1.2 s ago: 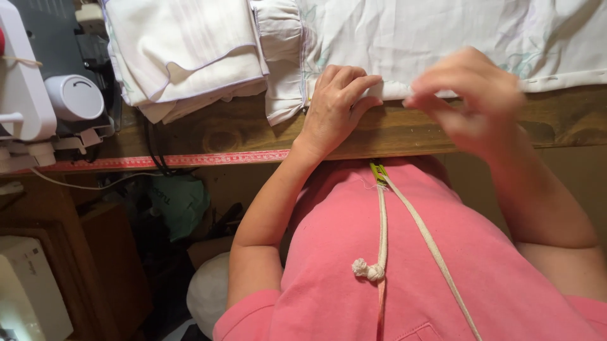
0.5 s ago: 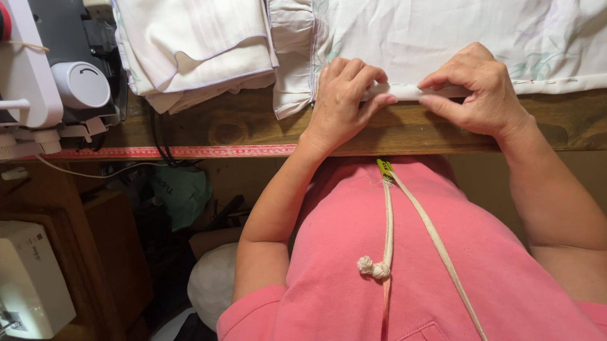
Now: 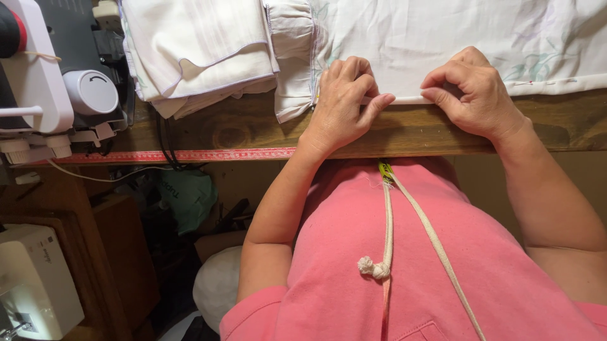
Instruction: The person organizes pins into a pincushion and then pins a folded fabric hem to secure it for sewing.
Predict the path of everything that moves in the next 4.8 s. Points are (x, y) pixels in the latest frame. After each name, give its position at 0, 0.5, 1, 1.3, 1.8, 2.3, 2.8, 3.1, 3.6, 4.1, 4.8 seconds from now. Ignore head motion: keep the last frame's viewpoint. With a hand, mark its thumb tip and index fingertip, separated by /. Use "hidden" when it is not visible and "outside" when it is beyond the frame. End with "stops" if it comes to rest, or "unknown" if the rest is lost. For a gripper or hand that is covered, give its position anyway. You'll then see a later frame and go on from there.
straight sewing pin: hidden hidden hidden hidden hidden (450, 86) (427, 83) (427, 82) (426, 94) (420, 88) (420, 90)
left hand: (391, 96)/(370, 99) (384, 93)/(364, 97) (379, 92)/(388, 82) (394, 119)/(407, 94) (430, 144)/(422, 92) (431, 151)/(424, 92) (430, 148)/(423, 92) (430, 148)/(422, 92) (430, 150)/(426, 93) (427, 145)/(405, 109) (413, 134)/(395, 117)
right hand: (423, 93)/(427, 90) (417, 87)/(432, 84) (429, 81)/(416, 86) (430, 77)/(430, 72) unknown

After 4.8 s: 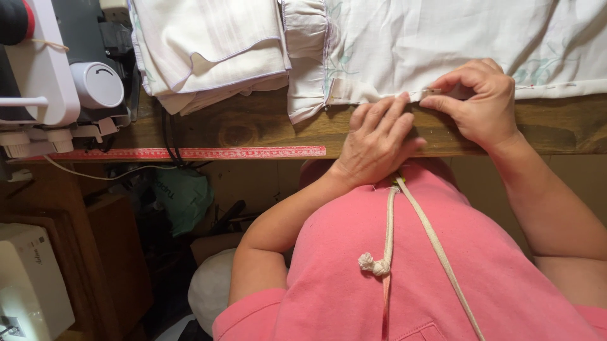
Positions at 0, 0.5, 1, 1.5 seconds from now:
left hand: (424, 135)/(407, 118) (354, 100)/(354, 80) (342, 103)/(347, 82) (343, 100)/(336, 100)
right hand: (422, 96)/(436, 88) (428, 106)/(442, 86) (378, 105)/(384, 93) (383, 96)/(383, 99)

